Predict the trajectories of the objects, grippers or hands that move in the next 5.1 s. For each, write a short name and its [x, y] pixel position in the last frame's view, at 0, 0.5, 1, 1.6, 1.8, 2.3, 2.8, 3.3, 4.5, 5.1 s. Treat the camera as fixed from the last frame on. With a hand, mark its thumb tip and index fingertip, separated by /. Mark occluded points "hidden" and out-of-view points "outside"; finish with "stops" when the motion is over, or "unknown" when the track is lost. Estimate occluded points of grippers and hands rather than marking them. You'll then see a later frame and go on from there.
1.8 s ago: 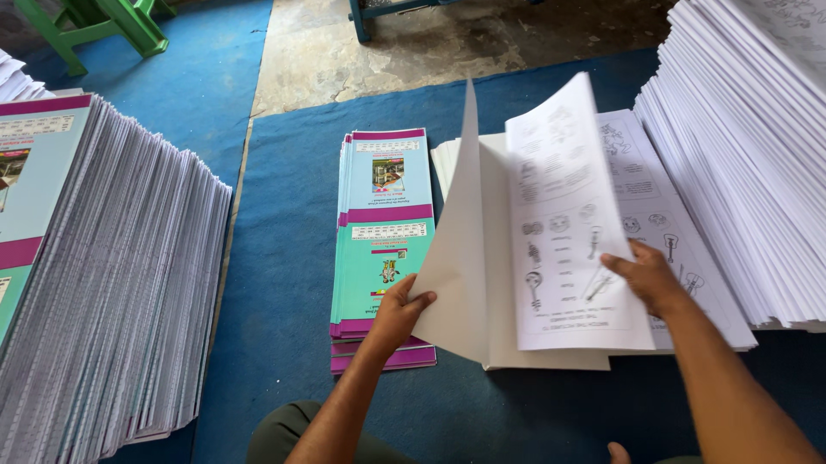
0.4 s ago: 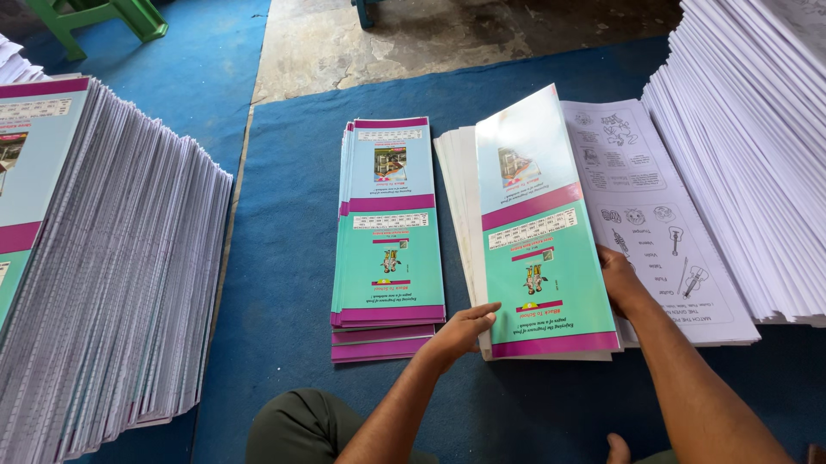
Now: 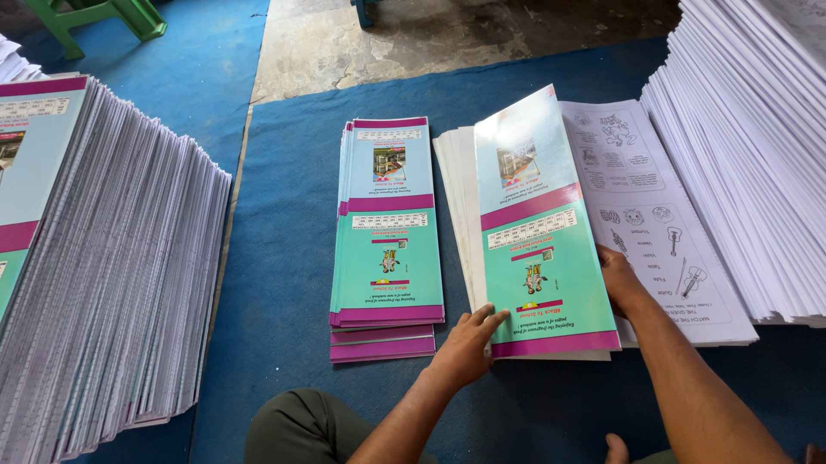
teal and blue notebook cover with purple stripes: [537, 222] [537, 222] [536, 223] [509, 227] [506, 231] [515, 230] [531, 202] [528, 201] [557, 166] [552, 161]
left hand: [490, 356]/[509, 309] [488, 352]/[507, 312] [486, 356]/[506, 314] [481, 307]/[468, 298] [478, 303]/[471, 295] [481, 307]/[481, 295] [514, 292]/[511, 285] [496, 259]/[497, 261] [504, 200]/[502, 189] [486, 222]/[484, 208]
right hand: [572, 265]/[572, 251] [572, 265]/[575, 250] [571, 265]/[572, 250] [549, 276]/[557, 260] [555, 255]/[556, 267] [550, 248]/[546, 251] [551, 209]/[556, 194] [562, 206]/[557, 192] [586, 202]/[593, 176] [581, 214]/[583, 194]

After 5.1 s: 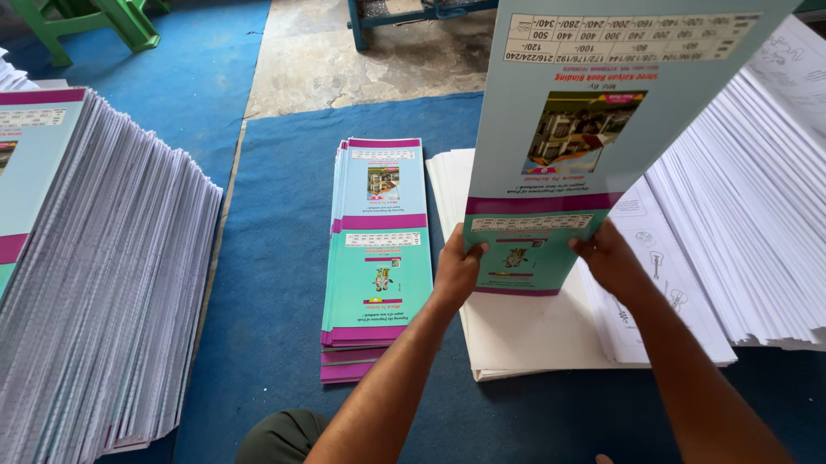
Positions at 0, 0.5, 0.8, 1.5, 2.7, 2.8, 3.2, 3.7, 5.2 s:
teal and blue notebook cover with purple stripes: [545, 187] [510, 166] [404, 189] [28, 253] outside outside outside outside outside
left hand: [481, 243]/[479, 230] [445, 240]/[440, 219] [343, 243]/[346, 227] outside outside outside outside outside [344, 300]/[345, 287]
right hand: [572, 238]/[574, 219] [551, 246]/[551, 223] [462, 254]/[456, 231] [103, 296]/[112, 275] outside/[2, 287] outside/[25, 282] outside/[32, 281] outside/[26, 280] [425, 313]/[442, 311]

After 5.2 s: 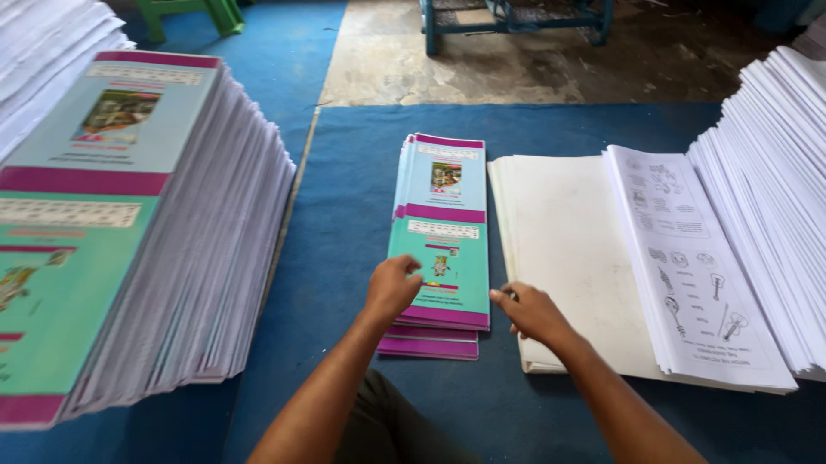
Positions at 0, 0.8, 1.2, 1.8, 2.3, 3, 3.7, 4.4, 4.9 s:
teal and blue notebook cover with purple stripes: [443, 222] [449, 219] [459, 203] [548, 226] [562, 237] [564, 236] [525, 235] [530, 240] [529, 247]
left hand: [416, 275]/[416, 263] [418, 314]/[417, 302] [440, 300]/[426, 280] [543, 338]/[528, 298] [536, 339]/[522, 311] [532, 311]/[522, 312] [466, 312]/[463, 310] [453, 296]/[447, 282] [464, 296]/[462, 277]
right hand: [492, 297]/[504, 300] [481, 281]/[493, 280] [508, 266]/[507, 254] [600, 301]/[600, 292] [616, 304]/[601, 311] [629, 298]/[600, 310] [604, 322]/[607, 317] [644, 325]/[667, 322] [661, 335]/[673, 327]

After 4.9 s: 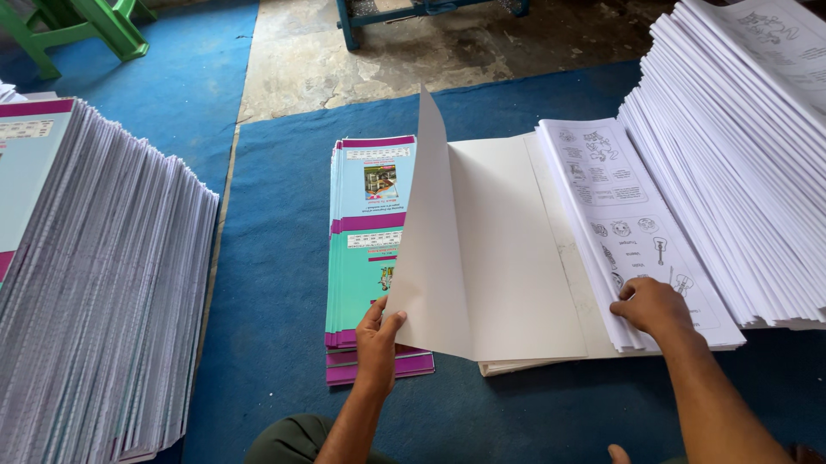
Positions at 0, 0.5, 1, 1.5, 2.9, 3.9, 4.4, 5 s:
teal and blue notebook cover with purple stripes: [467, 245] [469, 245] [467, 244] [468, 245] [457, 246] [506, 225] [502, 226] [506, 233]
folded bundle of printed white pages: [621, 220] [603, 226] [601, 227] [597, 227] [528, 231] hidden hidden hidden
left hand: [400, 314]/[398, 293] [403, 315]/[400, 294] [404, 313]/[403, 291] [402, 317]/[399, 296] [444, 284]/[437, 244] [469, 297]/[455, 277] [477, 294]/[452, 268] [480, 307]/[467, 289]
right hand: [611, 312]/[623, 301] [582, 293]/[606, 294] [611, 295]/[668, 305] [616, 293]/[642, 302] [562, 287]/[564, 271] [553, 284]/[552, 264] [550, 275]/[548, 267] [546, 275]/[544, 266]

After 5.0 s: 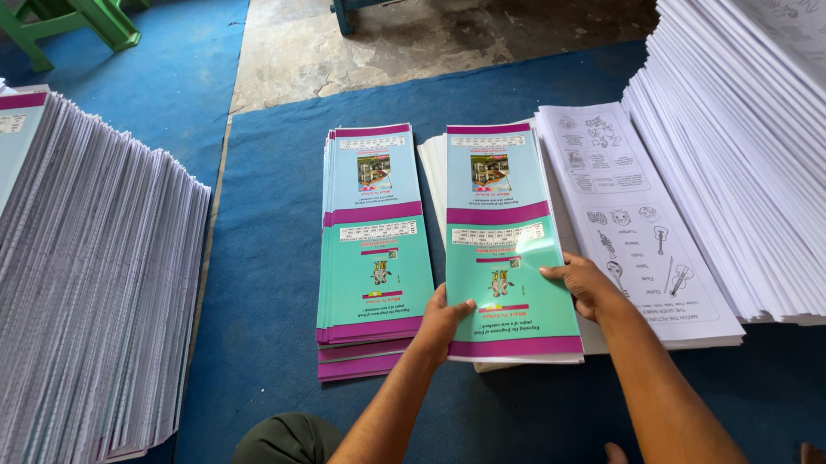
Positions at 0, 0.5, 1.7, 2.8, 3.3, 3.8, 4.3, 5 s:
teal and blue notebook cover with purple stripes: [501, 226] [504, 177] [546, 169] [561, 177] [559, 182] [553, 177] [558, 180] [546, 168]
left hand: [473, 302]/[461, 283] [467, 252]/[457, 235] [484, 220]/[486, 200] [504, 222]/[508, 222] [498, 241]/[500, 229] [493, 235]/[498, 229] [499, 239]/[502, 234] [484, 231]/[486, 224]
right hand: [542, 269]/[540, 259] [552, 246]/[547, 224] [582, 231]/[593, 202] [580, 221]/[591, 212] [573, 238]/[581, 218] [569, 234]/[577, 218] [571, 239]/[580, 214] [568, 252]/[571, 228]

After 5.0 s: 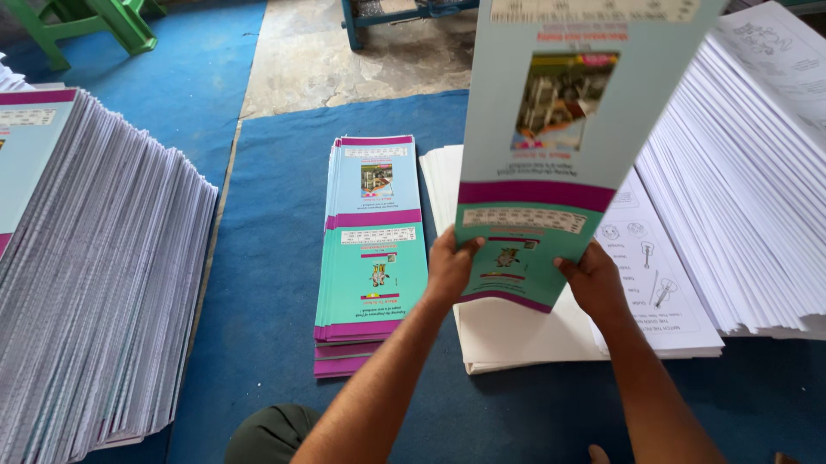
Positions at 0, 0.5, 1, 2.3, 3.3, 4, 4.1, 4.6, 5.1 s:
teal and blue notebook cover with purple stripes: [539, 180] [467, 199] [337, 212] outside outside outside outside outside outside
left hand: [480, 236]/[481, 230] [421, 235]/[419, 227] [290, 249]/[296, 244] outside outside outside outside outside outside
right hand: [558, 260]/[561, 238] [508, 275]/[505, 259] [381, 294]/[385, 273] outside outside outside/[7, 283] outside/[4, 282] outside/[7, 284] outside/[42, 263]

